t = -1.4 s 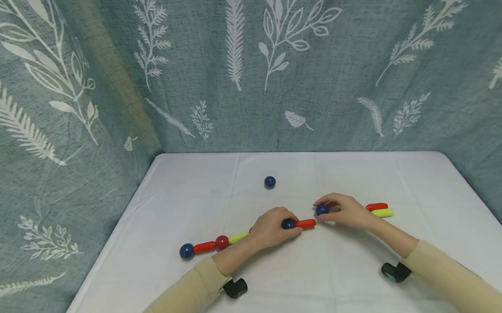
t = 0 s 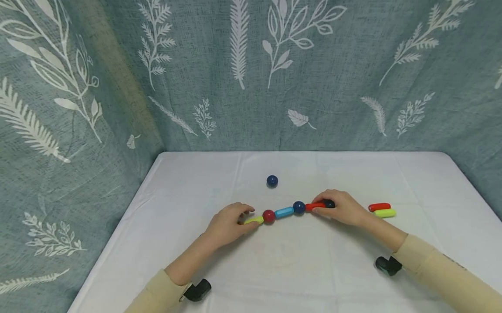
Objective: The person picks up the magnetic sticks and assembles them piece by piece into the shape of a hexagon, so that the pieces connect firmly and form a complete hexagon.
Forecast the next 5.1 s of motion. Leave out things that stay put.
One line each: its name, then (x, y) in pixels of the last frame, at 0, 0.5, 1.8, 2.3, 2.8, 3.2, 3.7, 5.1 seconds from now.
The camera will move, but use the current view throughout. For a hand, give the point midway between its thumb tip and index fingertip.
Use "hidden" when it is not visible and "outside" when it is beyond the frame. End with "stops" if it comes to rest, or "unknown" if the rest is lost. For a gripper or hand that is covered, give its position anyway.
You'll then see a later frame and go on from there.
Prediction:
magnetic stick and ball chain: (269, 217) (276, 203) (267, 209) (260, 221) (259, 230) (267, 247) (262, 234) (255, 243)
dark blue magnetic ball: (329, 204) (337, 199) (325, 196) (313, 198) (306, 198) (305, 200) (305, 200) (296, 204)
red magnetic stick: (380, 207) (380, 207) (380, 207) (380, 207) (380, 207) (380, 207) (377, 207) (313, 203)
left hand: (247, 216) (229, 225) (281, 265) (295, 269) (303, 269) (296, 220) (295, 198) (287, 201)
right hand: (301, 206) (310, 200) (300, 198) (292, 198) (286, 198) (320, 192) (361, 199) (299, 202)

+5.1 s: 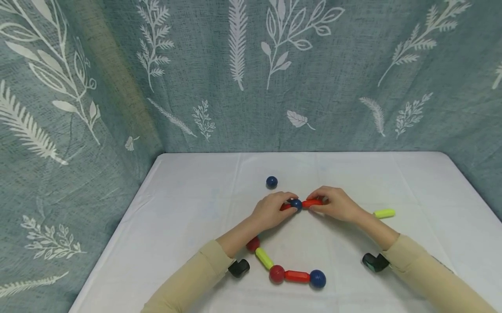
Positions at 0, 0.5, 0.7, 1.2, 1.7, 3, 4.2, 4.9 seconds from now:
magnetic stick and ball chain: (254, 244) (250, 249) (249, 251) (248, 252) (248, 251) (247, 252) (246, 256) (246, 257)
dark blue magnetic ball: (296, 205) (288, 202) (286, 203) (285, 204) (285, 205) (285, 205) hidden hidden
dark blue magnetic ball: (271, 183) (271, 183) (271, 183) (271, 183) (275, 180) (314, 201) stops
red magnetic stick: (312, 203) (306, 204) (302, 204) (300, 205) (299, 205) (300, 205) hidden (304, 202)
yellow-green magnetic stick: (384, 213) (384, 213) (384, 213) (384, 213) (384, 213) (384, 213) (384, 213) (348, 211)
left hand: (286, 202) (287, 202) (285, 205) (284, 205) (284, 205) (283, 206) (302, 199) (302, 200)
right hand: (298, 202) (294, 202) (291, 201) (269, 178) (266, 180) (301, 201) (347, 204) (332, 210)

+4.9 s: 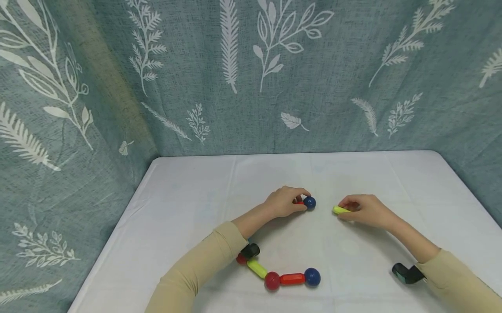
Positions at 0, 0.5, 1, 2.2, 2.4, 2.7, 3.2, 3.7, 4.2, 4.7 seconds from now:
magnetic stick and ball chain: (242, 259) (242, 259) (247, 237) (250, 212) (250, 214) (252, 214) (260, 224) (269, 222) (269, 220) (273, 213)
dark blue magnetic ball: hidden hidden (278, 209) (297, 196) (296, 200) (295, 202) (296, 202) (307, 187) (308, 185) (310, 180)
dark blue magnetic ball: (310, 203) (309, 202) (309, 203) (327, 205) (322, 210) (324, 210) (325, 211) (327, 211) (330, 206) (331, 199)
red magnetic stick: (299, 203) (298, 203) (294, 206) (312, 202) (309, 206) (308, 209) (308, 206) (316, 192) (318, 196) (319, 191)
yellow-green magnetic stick: (342, 210) (322, 208) (319, 206) (322, 222) (317, 228) (315, 232) (316, 231) (321, 223) (322, 221) (324, 215)
left hand: (297, 200) (296, 201) (310, 243) (290, 247) (295, 241) (296, 236) (256, 192) (265, 193) (258, 200) (263, 197)
right hand: (327, 211) (308, 208) (297, 201) (310, 221) (305, 227) (303, 229) (289, 204) (297, 188) (307, 199) (309, 195)

